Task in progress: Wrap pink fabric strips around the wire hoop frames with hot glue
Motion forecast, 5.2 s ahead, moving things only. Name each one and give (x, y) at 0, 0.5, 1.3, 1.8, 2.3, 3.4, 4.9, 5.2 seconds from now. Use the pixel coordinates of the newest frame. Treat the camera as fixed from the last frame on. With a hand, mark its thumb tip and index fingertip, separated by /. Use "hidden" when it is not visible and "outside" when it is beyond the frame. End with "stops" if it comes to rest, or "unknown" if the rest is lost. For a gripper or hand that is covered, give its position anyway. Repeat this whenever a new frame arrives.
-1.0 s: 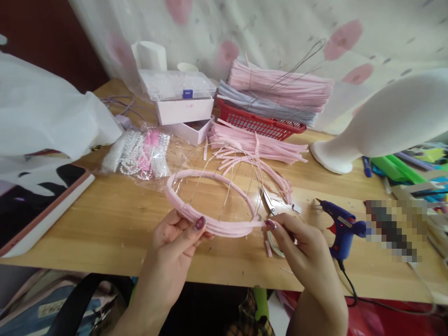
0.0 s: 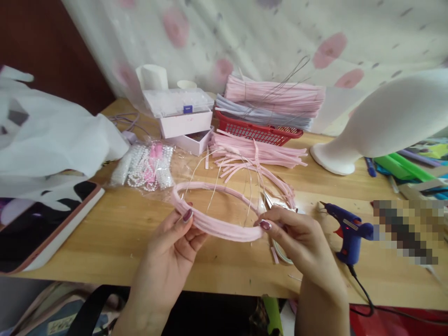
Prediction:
pink-wrapped wire hoop frame: (218, 209) (226, 208) (223, 218) (228, 214) (239, 208) (237, 217) (239, 216) (241, 218)
left hand: (196, 211)/(188, 209) (205, 220)/(207, 221) (214, 225)/(205, 236) (213, 219)/(209, 234) (199, 219)/(202, 217) (216, 213)/(209, 220) (215, 216)/(210, 224) (215, 216)/(211, 220)
right hand: (260, 220)/(257, 231) (265, 216)/(263, 238) (256, 231)/(256, 244) (262, 228)/(263, 244) (278, 220)/(278, 237) (281, 229)/(280, 235) (283, 227)/(284, 236) (285, 230)/(285, 239)

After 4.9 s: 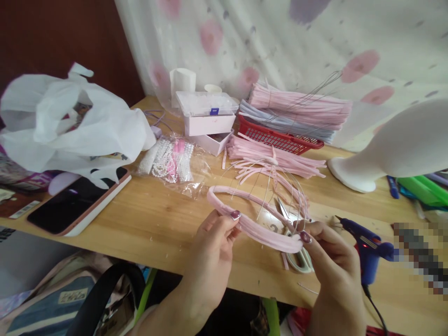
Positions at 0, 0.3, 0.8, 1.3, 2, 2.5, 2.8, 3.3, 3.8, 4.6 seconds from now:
pink-wrapped wire hoop frame: (258, 216) (258, 218) (258, 217) (256, 220) (254, 218) (244, 217) (247, 215) (253, 216) (251, 210) (240, 204)
left hand: (238, 212)/(231, 218) (237, 212)/(232, 215) (225, 210)/(222, 217) (226, 210)/(222, 222) (215, 211)/(222, 238) (262, 244)/(253, 225) (256, 242)/(251, 226) (265, 235)/(249, 230) (266, 235)/(254, 218) (254, 227)/(257, 232)
right hand: (300, 233)/(299, 242) (301, 236)/(300, 246) (301, 236)/(299, 245) (299, 237)/(301, 244) (304, 230)/(299, 239) (292, 234)/(290, 251) (286, 234)/(283, 248) (284, 238)/(281, 249) (289, 233)/(282, 241) (267, 234)/(262, 234)

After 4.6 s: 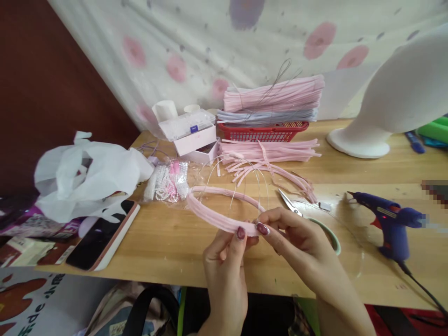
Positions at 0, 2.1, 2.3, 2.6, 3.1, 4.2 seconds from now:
blue hot glue gun: (391, 219) (355, 281) (349, 278) (338, 273) (331, 270) hidden
left hand: (243, 226)/(250, 230) (243, 233)/(235, 229) (247, 234)/(239, 232) (249, 234)/(241, 233) (247, 234)/(240, 231) (236, 237)/(226, 235)
right hand: (258, 230)/(256, 231) outside/(338, 285) unknown

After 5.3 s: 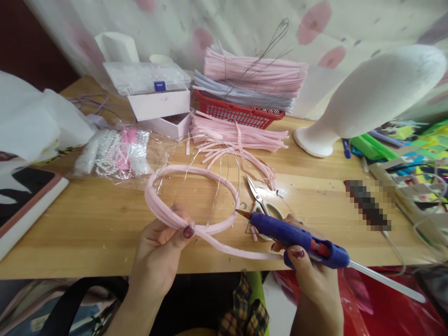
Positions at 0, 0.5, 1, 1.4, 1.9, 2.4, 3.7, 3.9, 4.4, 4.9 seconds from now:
pink-wrapped wire hoop frame: (193, 198) (192, 197) (191, 197) (192, 196) (193, 195) (190, 193) (196, 187) (202, 182) (207, 199) (201, 204)
blue hot glue gun: (298, 241) (300, 240) (324, 211) (323, 205) stops
left hand: (202, 225)/(182, 219) (191, 225)/(173, 215) (186, 225)/(172, 219) (192, 222)/(183, 224) (193, 221)/(186, 219) (188, 221)/(184, 216) (166, 204)/(163, 198) (162, 200)/(163, 194) (180, 215)/(192, 197) (174, 230)/(193, 210)
right hand: (289, 243)/(278, 248) (290, 242)/(275, 244) (313, 203)/(305, 210) (316, 221)/(321, 229) (262, 256)/(256, 246) (252, 247)/(259, 264) (241, 199)/(245, 209) (245, 202)/(247, 212) (242, 208)/(245, 221) (233, 223)/(242, 239)

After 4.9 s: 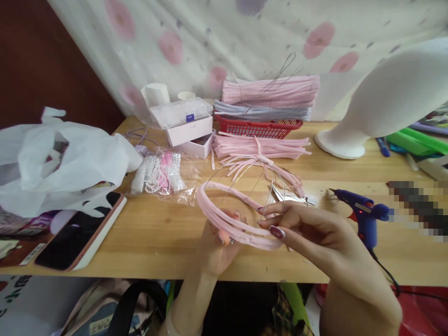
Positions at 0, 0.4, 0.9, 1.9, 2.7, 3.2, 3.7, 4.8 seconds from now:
pink-wrapped wire hoop frame: (239, 213) (238, 213) (240, 214) hidden hidden (257, 217) (252, 212) (257, 212)
left hand: (225, 234)/(234, 219) (226, 234)/(226, 235) (227, 227)/(241, 223) unknown

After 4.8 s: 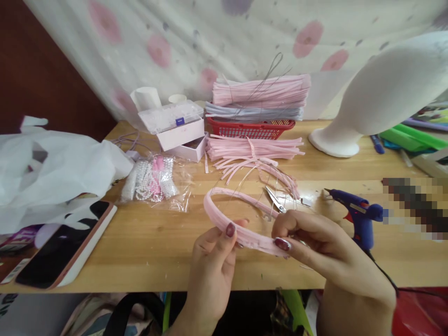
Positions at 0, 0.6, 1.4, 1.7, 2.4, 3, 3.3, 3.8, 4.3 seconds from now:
pink-wrapped wire hoop frame: (247, 218) (256, 223) (247, 227) (246, 225) (241, 223) (239, 212) (241, 208) (243, 193) (246, 205)
left hand: (235, 226)/(235, 224) (227, 227)/(231, 212) (213, 230)/(224, 222) (233, 244)/(246, 230) (238, 246)/(248, 237) (239, 226)/(242, 224) (238, 216)/(237, 221) (241, 204)/(231, 205) (251, 221)/(246, 224)
right hand: (276, 238)/(284, 251) (305, 244)/(307, 254) (302, 250)/(303, 255) (295, 246)/(298, 254) (281, 245)/(287, 251) (278, 235)/(279, 239) (269, 227)/(274, 234) (300, 218)/(311, 233) (261, 216)/(268, 231)

